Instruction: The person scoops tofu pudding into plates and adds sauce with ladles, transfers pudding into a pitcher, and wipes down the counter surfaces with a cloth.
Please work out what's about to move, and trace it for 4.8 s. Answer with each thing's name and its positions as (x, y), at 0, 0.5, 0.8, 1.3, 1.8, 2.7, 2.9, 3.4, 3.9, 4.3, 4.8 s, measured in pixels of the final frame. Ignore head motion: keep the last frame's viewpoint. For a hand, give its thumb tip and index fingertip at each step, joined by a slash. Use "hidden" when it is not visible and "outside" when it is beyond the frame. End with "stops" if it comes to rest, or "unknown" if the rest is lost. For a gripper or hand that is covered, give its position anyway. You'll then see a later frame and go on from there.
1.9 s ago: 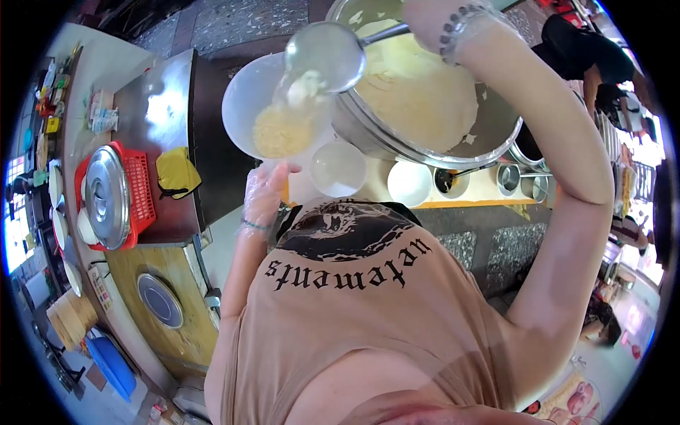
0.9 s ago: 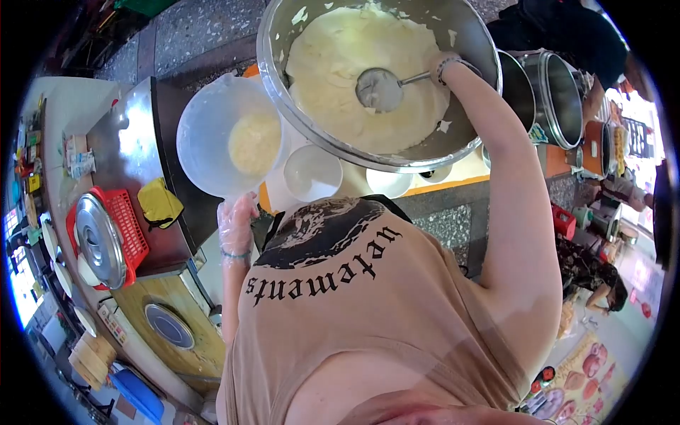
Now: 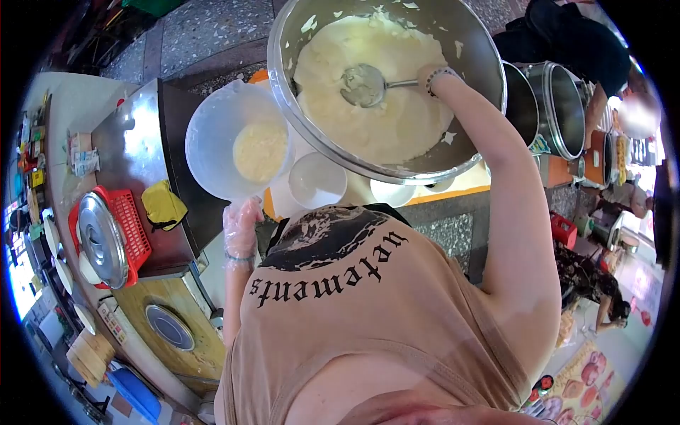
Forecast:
shallow steel ladle: (364, 86) (364, 84) (342, 58) (257, 91) (372, 44) (370, 41) (366, 31) (269, 79) (355, 54) (355, 76) (341, 63)
left hand: (258, 208)/(259, 214) (255, 208)/(255, 215) (249, 203)/(256, 208) (246, 203)/(251, 214) (245, 197)/(248, 201) stops
right hand: (427, 84)/(428, 82) (436, 87)/(440, 83) (447, 55)/(449, 51) (355, 38)/(361, 28) (410, 73)/(429, 80) (403, 74)/(417, 87) (419, 70)/(433, 74) (366, 83)/(383, 73) (410, 76)/(427, 74) (400, 97)/(414, 93) (382, 84)/(397, 84)

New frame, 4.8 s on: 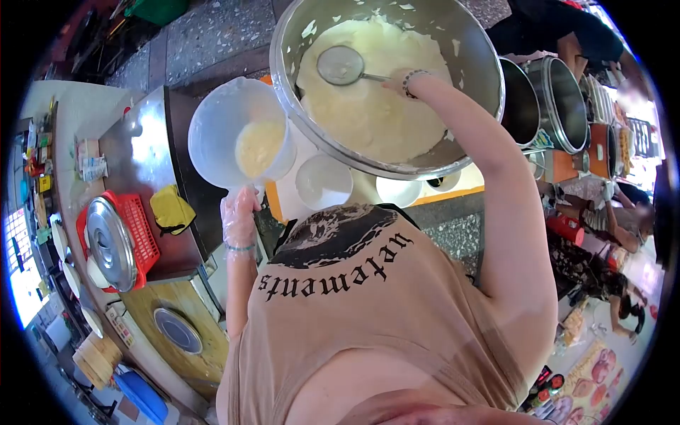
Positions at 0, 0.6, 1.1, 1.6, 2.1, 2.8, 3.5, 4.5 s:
translucent plastic pitcher: (241, 136) (243, 135) (243, 138) (244, 138) (242, 141) (221, 163) (112, 181) (98, 168)
shallow steel ladle: (342, 66) (383, 43) (371, 67) (381, 99) (377, 84) (225, 105) (196, 110) (408, 206)
left hand: (250, 193)/(254, 205) (250, 194)/(255, 203) (249, 195)/(255, 207) (251, 195)/(256, 207) (251, 197)/(260, 207) (231, 208)/(238, 222) (111, 191)/(127, 197) (215, 190)/(207, 177)
right hand: (382, 85)/(397, 85) (402, 59)/(412, 59) (412, 86)/(426, 88) (429, 104)/(438, 96) (442, 95)/(451, 91) (302, 81)/(311, 72) (220, 204)/(213, 168) (405, 252)/(404, 251)

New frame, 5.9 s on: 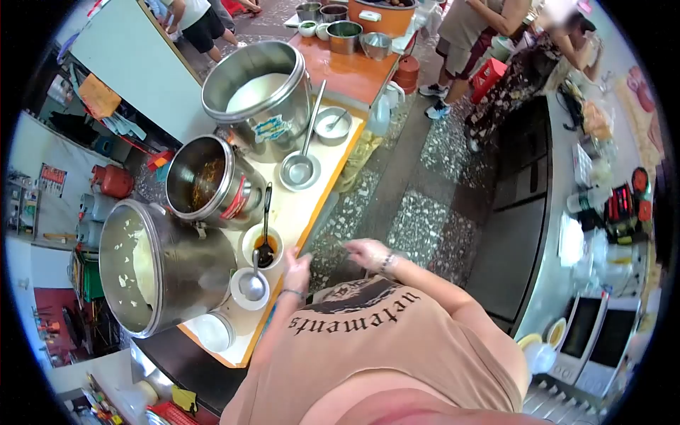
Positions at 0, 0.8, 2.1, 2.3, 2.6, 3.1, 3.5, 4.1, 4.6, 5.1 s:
left hand: (308, 257)/(295, 245) (344, 127)/(341, 127) (341, 16)/(322, 23) (375, 2)/(381, 7) (369, 18)/(370, 18) (377, 37)/(374, 34) (367, 21)/(367, 27) (376, 24)/(379, 32) (329, 10)/(341, 22) (341, 22)/(338, 26)
right hand: (352, 256)/(346, 245) (377, 125)/(375, 116) (361, 18)/(353, 19) (371, 20)/(371, 14) (368, 0)/(349, 2) (363, 33)/(355, 34) (367, 18)/(361, 18) (367, 27)/(371, 34) (358, 19)/(351, 17) (348, 34)/(331, 20)

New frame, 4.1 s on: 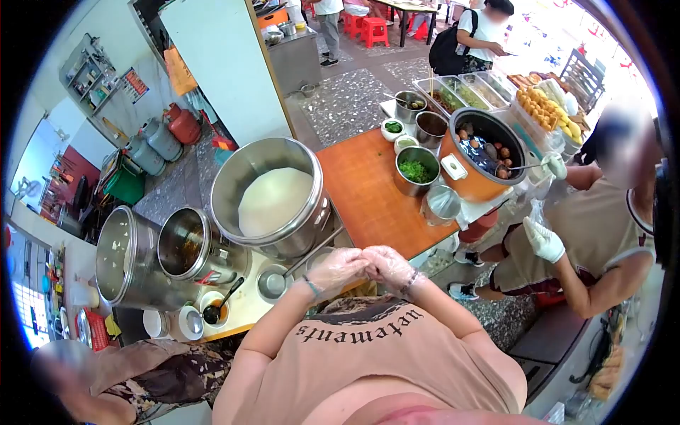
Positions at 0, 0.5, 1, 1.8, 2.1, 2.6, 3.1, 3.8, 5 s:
left hand: (371, 263)/(371, 271) (322, 207)/(330, 231) (338, 225)/(335, 224) (376, 261)/(379, 237) (364, 244)/(355, 215) (390, 256)/(389, 227) (416, 289)/(407, 263) (466, 326)/(459, 303) (565, 248)/(566, 240)
right hand: (364, 254)/(360, 268) (360, 236)/(358, 221) (315, 265)/(302, 237) (335, 256)/(324, 241) (355, 258)/(337, 226) (376, 281)/(365, 250) (409, 312)/(394, 281) (480, 342)/(473, 319) (554, 246)/(552, 230)

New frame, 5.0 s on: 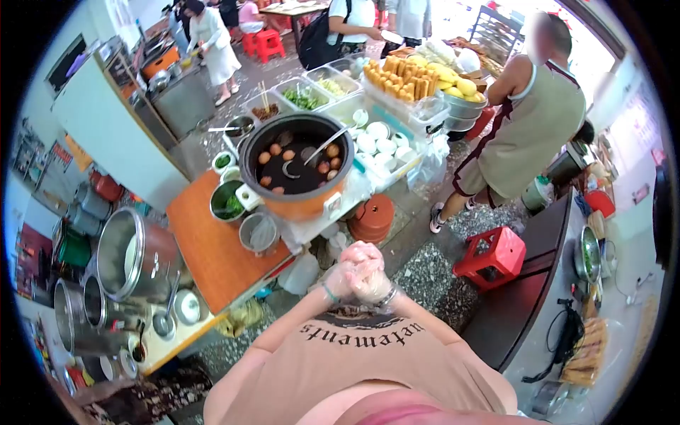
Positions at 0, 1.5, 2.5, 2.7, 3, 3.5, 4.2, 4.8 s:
left hand: (375, 278)/(383, 263) (401, 218)/(393, 210) (345, 195)/(364, 208) (349, 191)/(382, 189) (315, 177)/(346, 163) (308, 176)/(332, 159) (302, 174)/(324, 178) (301, 322)/(317, 326)
right hand: (343, 281)/(340, 256) (383, 162)/(375, 155) (357, 204)/(337, 204) (356, 201)/(329, 207) (345, 211)/(325, 210) (331, 254)/(323, 251) (359, 246)/(362, 253) (327, 241)/(332, 249)

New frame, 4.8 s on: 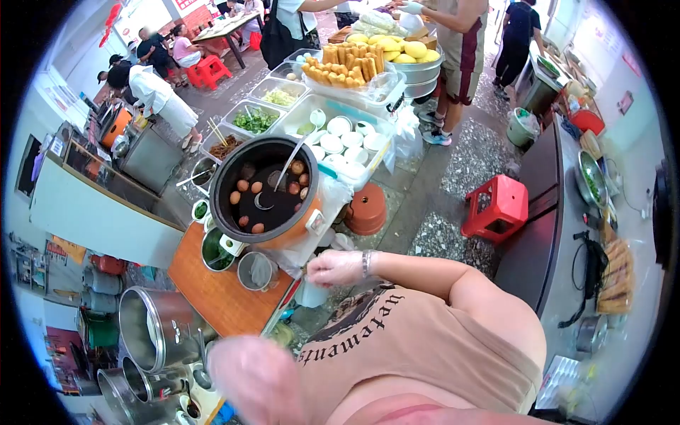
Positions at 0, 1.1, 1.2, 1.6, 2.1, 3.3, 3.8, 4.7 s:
left hand: (287, 399)/(304, 397) (379, 264)/(375, 249) (378, 257)/(371, 240) (344, 218)/(347, 212) (320, 206)/(308, 190) (264, 280)/(248, 269) (310, 250)/(317, 243) (492, 141)/(489, 141)
right hand: (311, 279)/(320, 283) (332, 286)/(336, 284) (333, 287)/(338, 283) (338, 289)/(339, 281) (331, 285)/(314, 272) (289, 300)/(278, 296) (310, 285)/(312, 283) (467, 153)/(469, 161)

